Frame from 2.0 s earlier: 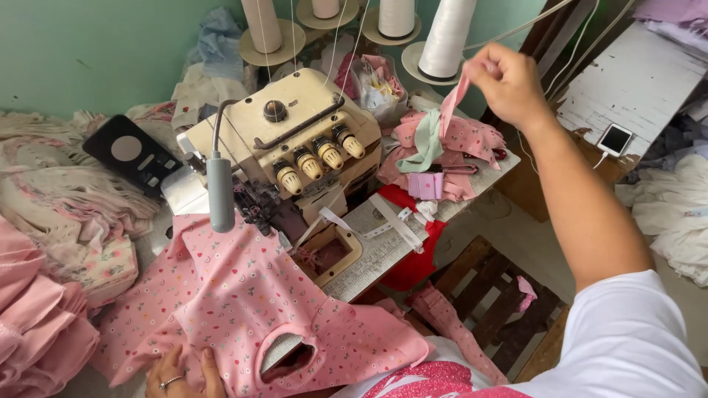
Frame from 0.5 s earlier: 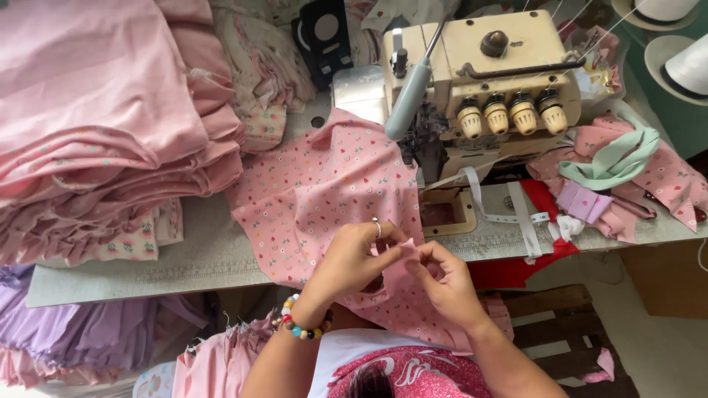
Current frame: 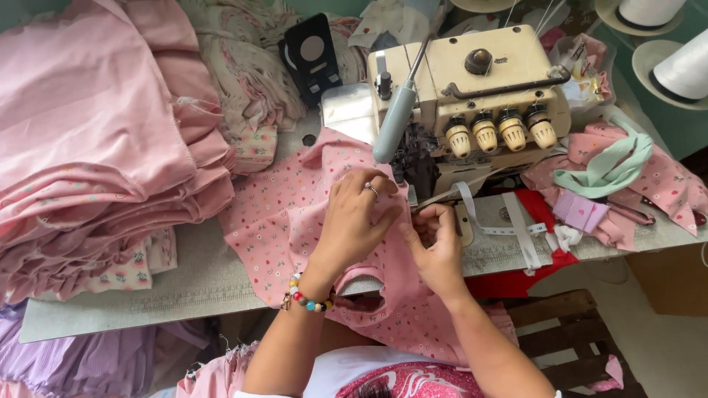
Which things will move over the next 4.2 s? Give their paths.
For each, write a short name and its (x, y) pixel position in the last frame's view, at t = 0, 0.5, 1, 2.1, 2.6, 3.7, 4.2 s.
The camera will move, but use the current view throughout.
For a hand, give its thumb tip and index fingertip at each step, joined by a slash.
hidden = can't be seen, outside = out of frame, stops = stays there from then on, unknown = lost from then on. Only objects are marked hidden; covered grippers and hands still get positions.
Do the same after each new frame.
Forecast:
pink floral-print garment: (315, 227) (312, 221) (310, 223) (310, 226) (310, 226) (308, 212) (345, 226)
left hand: (400, 211)/(393, 194) (394, 206)/(390, 198) (394, 206)/(386, 197) (397, 207)/(388, 192) (395, 205)/(389, 190) (401, 192)/(377, 183) (397, 189)/(380, 166)
right hand: (402, 224)/(422, 216) (399, 226)/(414, 226) (391, 226)/(405, 225) (396, 243)/(410, 249) (399, 252)/(409, 241) (416, 217)/(405, 200) (407, 207)/(400, 188)

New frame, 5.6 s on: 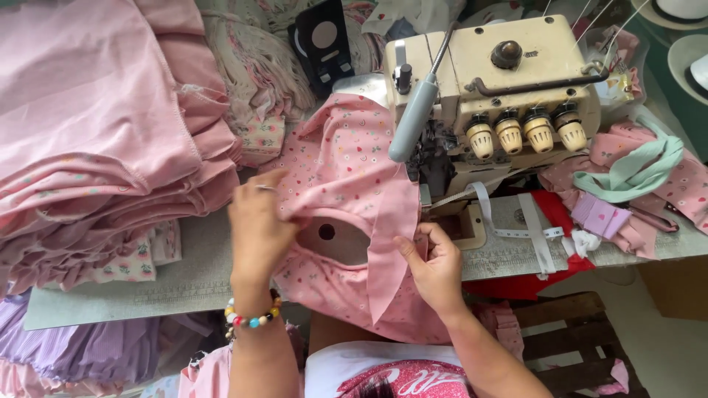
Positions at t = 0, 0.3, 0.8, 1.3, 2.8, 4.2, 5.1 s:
pink floral-print garment: (337, 205) (319, 203) (316, 200) (320, 193) (327, 184) stops
plain pink fabric strip: (392, 243) (404, 241) (406, 241) (410, 236) (408, 231) (411, 235) (412, 237)
left hand: (304, 225)/(288, 174) (399, 195)/(388, 189) (401, 200)/(391, 186) (403, 190)/(395, 175) (404, 191)/(404, 187) (409, 200)/(397, 202) (398, 196)/(399, 205)
right hand: (396, 242)/(408, 241) (411, 242)/(418, 244) (404, 231)/(420, 221) (422, 227)/(418, 225) (418, 216)/(433, 208) (419, 216)/(435, 203) (420, 206)/(419, 184)

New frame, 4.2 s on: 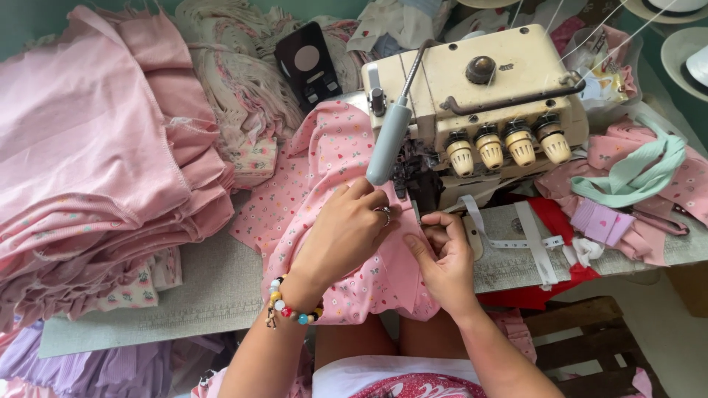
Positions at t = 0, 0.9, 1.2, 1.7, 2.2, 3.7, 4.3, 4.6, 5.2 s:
pink floral-print garment: (313, 210) (308, 211) (308, 210) (308, 210) (328, 204) (310, 224) stops
plain pink fabric strip: (400, 256) (399, 260) (396, 257) (396, 255) (395, 240) (399, 229) (403, 226) (407, 233) (408, 231)
left hand: (395, 223)/(384, 225) (383, 219)/(385, 228) (396, 233)/(399, 225) (392, 226)/(398, 215) (358, 248)/(312, 196) (394, 211)/(388, 209) (397, 212)/(383, 211) (391, 210)/(391, 214) (401, 208)/(392, 221)
right hand: (409, 236)/(424, 223) (407, 227)/(406, 205) (401, 243)/(410, 218) (401, 243)/(411, 232) (404, 241)/(417, 230) (389, 250)/(406, 247) (394, 243)/(410, 246) (409, 252)/(417, 257) (402, 247)/(420, 240)

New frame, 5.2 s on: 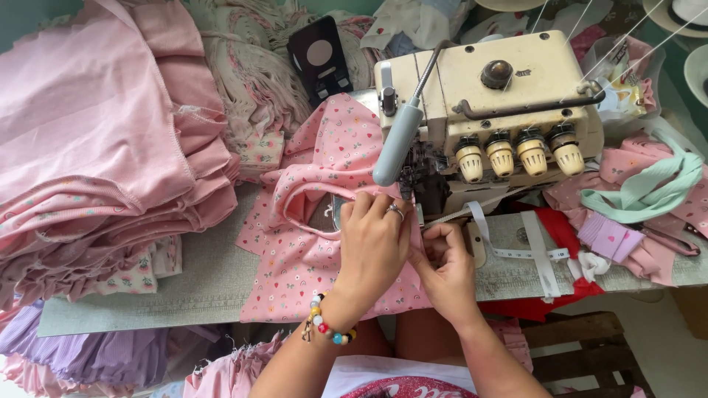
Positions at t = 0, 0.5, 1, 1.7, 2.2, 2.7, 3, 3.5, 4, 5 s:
pink floral-print garment: (321, 221) (321, 223) (319, 224) (316, 221) (319, 217) (323, 218) (324, 222) (323, 221) (340, 224) (319, 220)
plain pink fabric strip: (414, 232) (400, 209) (386, 201) (407, 221) (415, 226) (417, 228) (388, 203) (377, 188) (400, 221) (408, 213)
left hand: (409, 208)/(399, 221) (430, 244)/(412, 207) (434, 237)/(411, 200) (400, 223)/(396, 221) (405, 210)/(391, 209) (406, 212)/(406, 215) (430, 235)/(410, 203) (423, 233)/(415, 198) (267, 235)/(268, 208) (404, 218)/(407, 217)
right hand: (407, 248)/(425, 242) (420, 253)/(430, 253) (420, 241)/(428, 244) (406, 243)/(424, 236) (411, 240)/(427, 232) (417, 255)/(429, 256) (422, 258)/(429, 261) (416, 245)/(423, 246) (409, 269)/(427, 282) (404, 254)/(396, 255)

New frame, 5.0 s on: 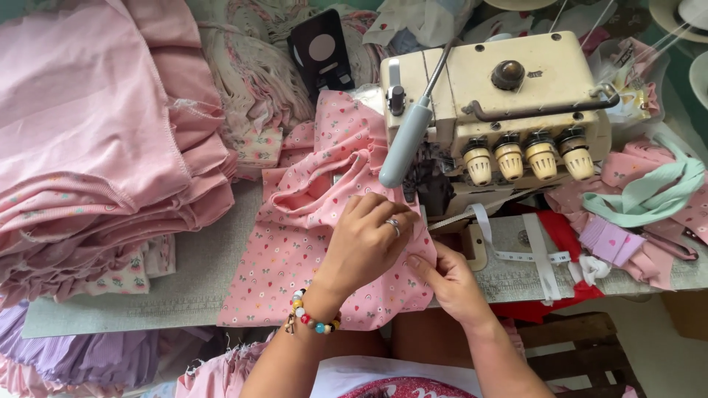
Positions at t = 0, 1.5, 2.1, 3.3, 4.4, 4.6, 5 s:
pink floral-print garment: (321, 221) (323, 214) (321, 212) (329, 241) (424, 369) (434, 388) outside
left hand: (409, 221)/(412, 219) (416, 229)/(419, 202) (397, 221)/(402, 202) (346, 233)/(318, 189) (444, 336)/(448, 335) (453, 369)/(454, 370) outside
right hand: (407, 257)/(398, 257) (401, 251)/(416, 270) (393, 256)/(405, 273) (400, 275)/(382, 237) (462, 325)/(455, 333) (461, 363)/(456, 366) outside

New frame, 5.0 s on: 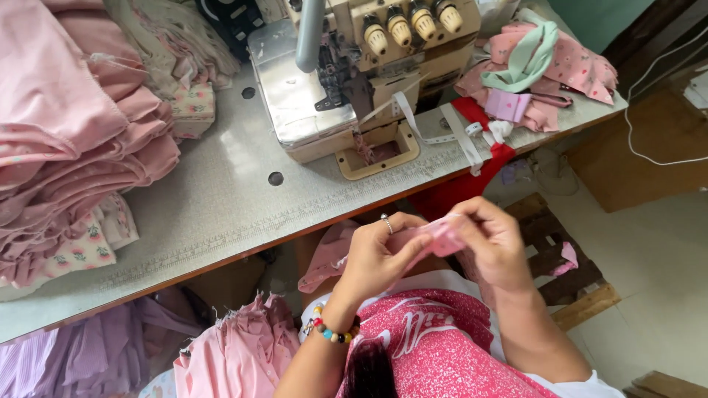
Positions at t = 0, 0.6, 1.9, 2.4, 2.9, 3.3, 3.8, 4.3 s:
pink floral-print garment: (404, 245) (501, 232) (355, 286) (267, 241) (284, 233) (289, 243) (293, 237) (288, 220)
left hand: (429, 239)/(428, 227) (333, 217)/(345, 209) unknown
right hand: (451, 217)/(444, 226) (692, 132)/(689, 140) (442, 164)/(426, 145) (310, 229)/(299, 220) (326, 195)/(327, 173) (320, 194)/(325, 176) (317, 192)/(322, 184) (323, 154)/(320, 157)

